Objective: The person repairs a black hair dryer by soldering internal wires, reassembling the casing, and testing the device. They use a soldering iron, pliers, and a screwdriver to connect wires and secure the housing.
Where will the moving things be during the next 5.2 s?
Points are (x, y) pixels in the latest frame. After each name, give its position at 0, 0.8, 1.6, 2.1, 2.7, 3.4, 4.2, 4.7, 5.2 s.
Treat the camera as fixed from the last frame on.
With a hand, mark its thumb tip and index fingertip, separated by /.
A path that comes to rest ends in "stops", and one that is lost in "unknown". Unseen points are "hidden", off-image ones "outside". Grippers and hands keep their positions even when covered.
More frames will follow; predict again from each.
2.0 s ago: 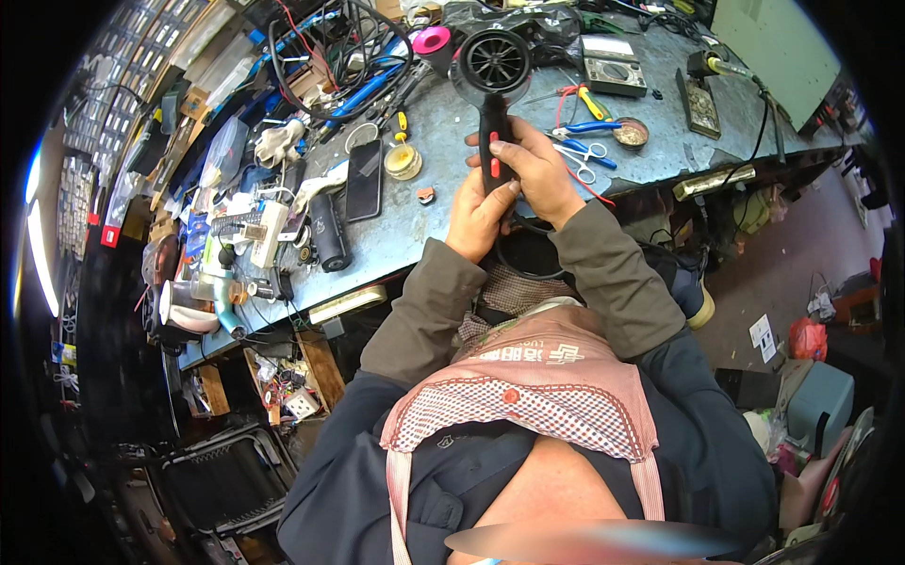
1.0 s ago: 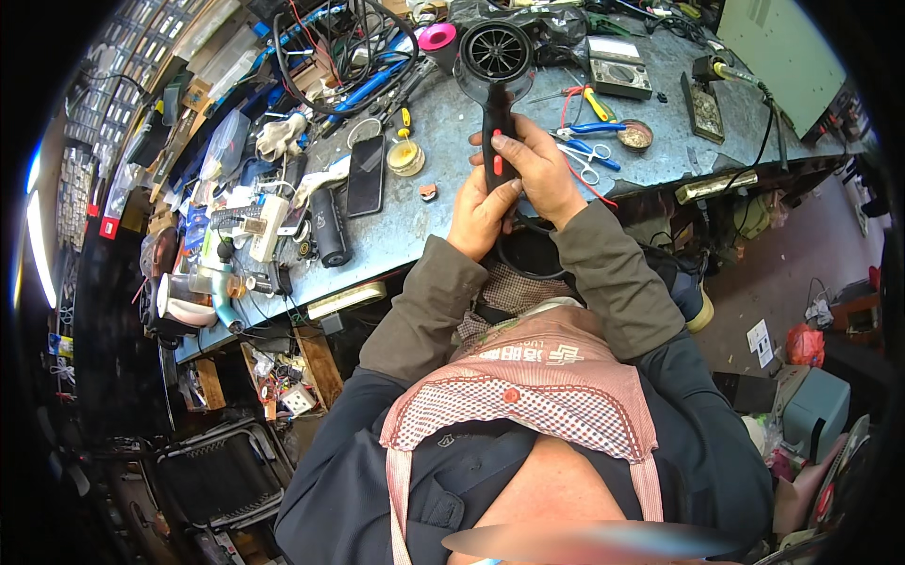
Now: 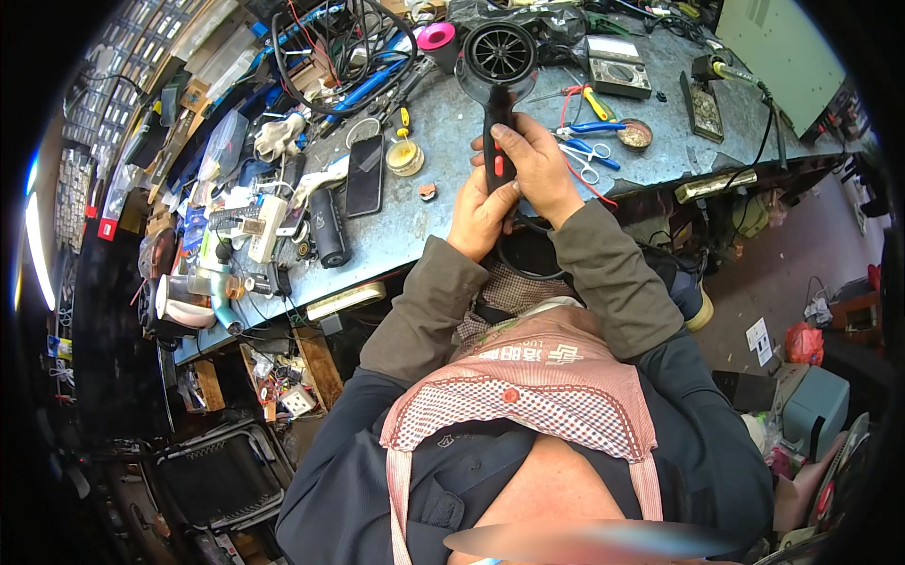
black hair dryer: (499, 82) (447, 85) (447, 79) (485, 81) (526, 108) (551, 121) (533, 124) (518, 125) (474, 110)
left hand: (516, 183)/(518, 181) (490, 181)/(489, 184) (491, 176)/(495, 180) (517, 180)/(518, 188) (498, 201)/(539, 239) (536, 219)/(527, 222) (538, 238)/(519, 236) (524, 244)/(529, 228) (499, 209)/(508, 189)
right hand: (496, 128)/(485, 131) (697, 189)/(702, 180) (750, 212)/(752, 204) (621, 209)/(619, 187) (545, 197)/(503, 148) (531, 185)/(530, 164) (520, 184)/(520, 165) (500, 196)/(512, 178) (471, 167)/(476, 150)

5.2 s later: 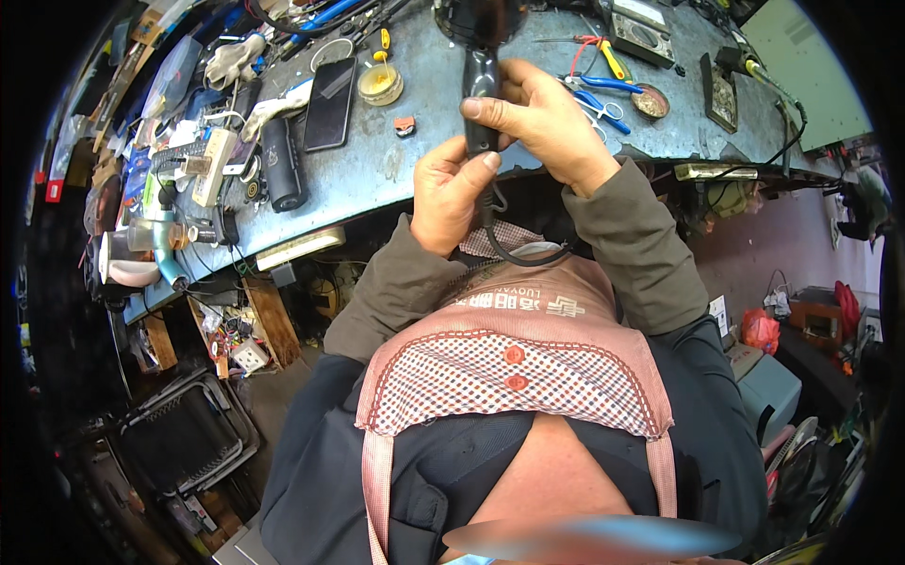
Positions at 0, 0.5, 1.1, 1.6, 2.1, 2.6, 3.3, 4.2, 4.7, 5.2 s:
black hair dryer: (481, 40) (455, 17) (449, 20) (451, 26) stops
small red-handled screwdriver: hidden hidden hidden (541, 88) (483, 105) (469, 112) (468, 115) (467, 116) (462, 116) hidden
left hand: (495, 158)/(505, 135) (471, 127)/(479, 126) (477, 120)/(486, 125) (482, 116)/(489, 127) stops
right hand: (469, 106)/(471, 86) (608, 93)/(604, 86) (553, 17)/(552, 8) (513, 102)/(525, 67) (486, 113)/(451, 65) (489, 113)/(444, 80) (484, 117)/(445, 80) (489, 123)/(427, 97) (489, 138)/(424, 112) (473, 132)/(420, 114)

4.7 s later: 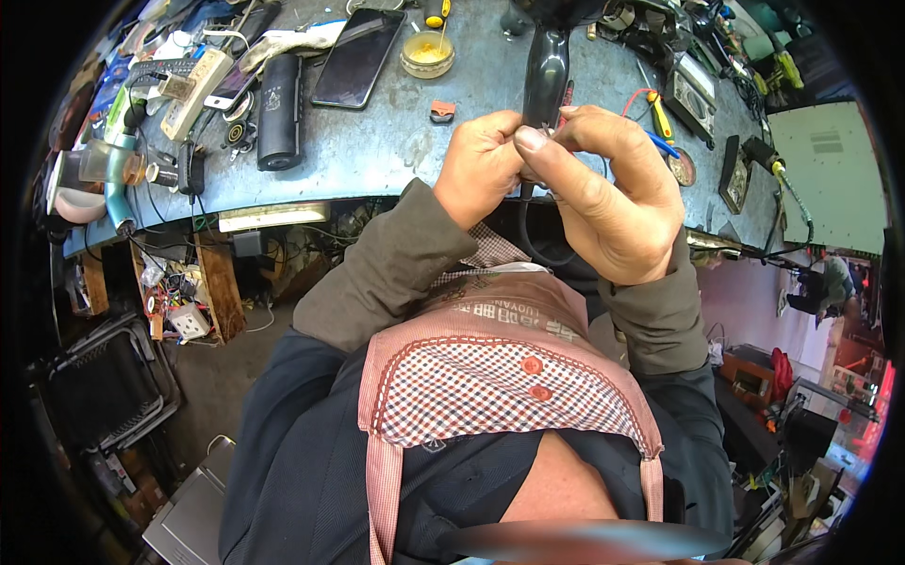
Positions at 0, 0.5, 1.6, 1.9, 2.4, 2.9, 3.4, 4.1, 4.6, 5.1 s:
black hair dryer: (550, 31) (550, 32) (550, 18) (548, 23) (542, 20) (545, 22) (542, 25) (547, 27) (554, 29) (595, 86)
small red-handled screwdriver: (557, 144) hidden (554, 134) (574, 149) (570, 132) (590, 146) (659, 122) (616, 140) (619, 154) (584, 203)
left hand: (544, 135)/(549, 143) (542, 135)/(547, 145) (543, 135)/(549, 137) (544, 135)/(544, 143) (548, 133)/(551, 142) (547, 133)/(551, 142) (545, 132)/(542, 149) (541, 134)/(542, 144) (549, 138)/(547, 147) (530, 174)/(492, 178)
right hand: (561, 173)/(533, 128) (552, 162)/(528, 129) (565, 167)/(534, 130) (559, 169)/(538, 132) (568, 154)/(560, 115) (587, 153)/(580, 92) (649, 101)/(657, 65) (617, 149)/(648, 138) (600, 156)/(623, 138) (589, 213)/(602, 211)

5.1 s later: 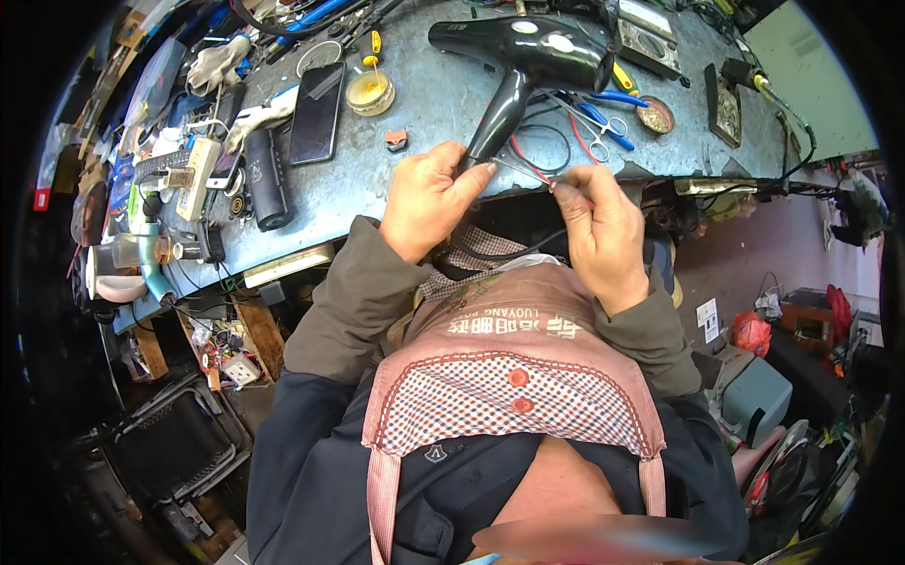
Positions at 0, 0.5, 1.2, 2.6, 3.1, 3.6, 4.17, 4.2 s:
black hair dryer: (523, 65) (523, 83) stops
small red-handled screwdriver: (546, 182) (546, 205) (532, 207) stops
left hand: (490, 170)/(457, 185) (480, 185)/(445, 185) stops
right hand: (553, 191)/(568, 185) (545, 206)/(550, 202) (536, 208)/(537, 211) (547, 204)/(536, 216) (544, 209)/(530, 221) (545, 204)/(529, 212) (530, 220)/(538, 202) (530, 220)/(537, 203)

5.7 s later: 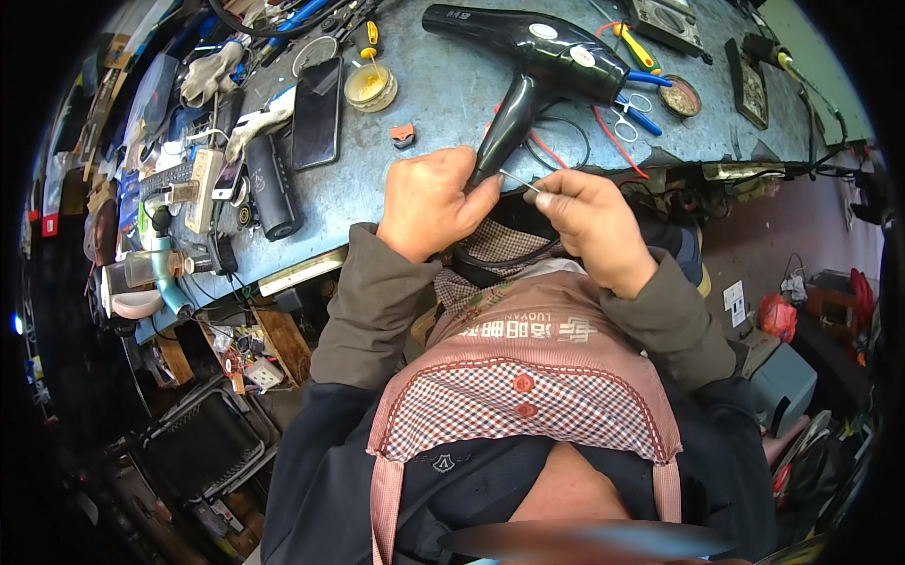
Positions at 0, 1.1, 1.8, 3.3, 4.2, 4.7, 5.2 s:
black hair dryer: (529, 64) outside (199, 28) outside outside outside outside
small red-handled screwdriver: (534, 189) (630, 111) hidden outside outside (587, 1) outside
left hand: (496, 180)/(463, 182) outside (197, 63)/(246, 18) (522, 33)/(525, 21) (520, 43)/(525, 23) (535, 41)/(533, 16) (533, 37)/(535, 18)
right hand: (539, 198)/(528, 201) (607, 140)/(609, 136) (386, 58)/(392, 53) (539, 7)/(534, 5) (535, 14)/(533, 4) (523, 17)/(518, 15) (522, 15)/(531, 18)

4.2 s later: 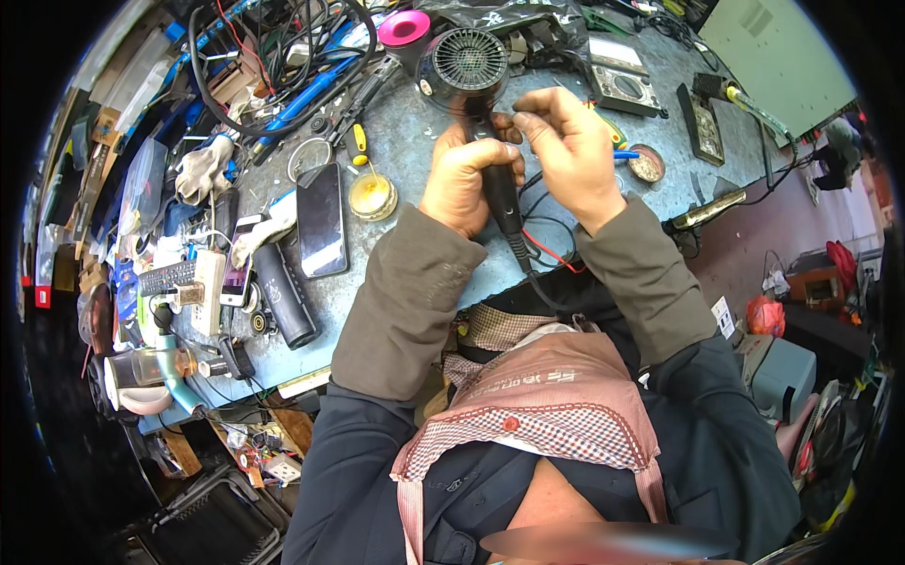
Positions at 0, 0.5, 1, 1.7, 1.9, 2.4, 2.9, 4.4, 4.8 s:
black hair dryer: (472, 96) (482, 94) (488, 96) (483, 94) (476, 89) (481, 88) (498, 97) (545, 141) (547, 139)
small red-handled screwdriver: (567, 95) (567, 101) (557, 94) (603, 164) (572, 152) (572, 152) (572, 152) hidden hidden
yellow and green screwdriver: (611, 127) (611, 127) (611, 127) (611, 127) (603, 117) (639, 113) (634, 140) (634, 214) (627, 215)
left hand: (509, 147)/(509, 124) (523, 145)/(515, 114) (521, 142)/(517, 117) (514, 137)/(512, 141) (510, 134)/(505, 134) (516, 136)/(510, 134) (535, 151)/(520, 116) (548, 201)/(542, 175) (542, 200)/(535, 171)
right hand: (521, 117)/(518, 107) (512, 123)/(506, 120) (510, 121)/(516, 120) (601, 175)/(596, 148) (606, 125)/(608, 102) (643, 108)/(658, 95) (669, 150)/(679, 107) (668, 213)/(661, 184) (648, 227)/(646, 196)

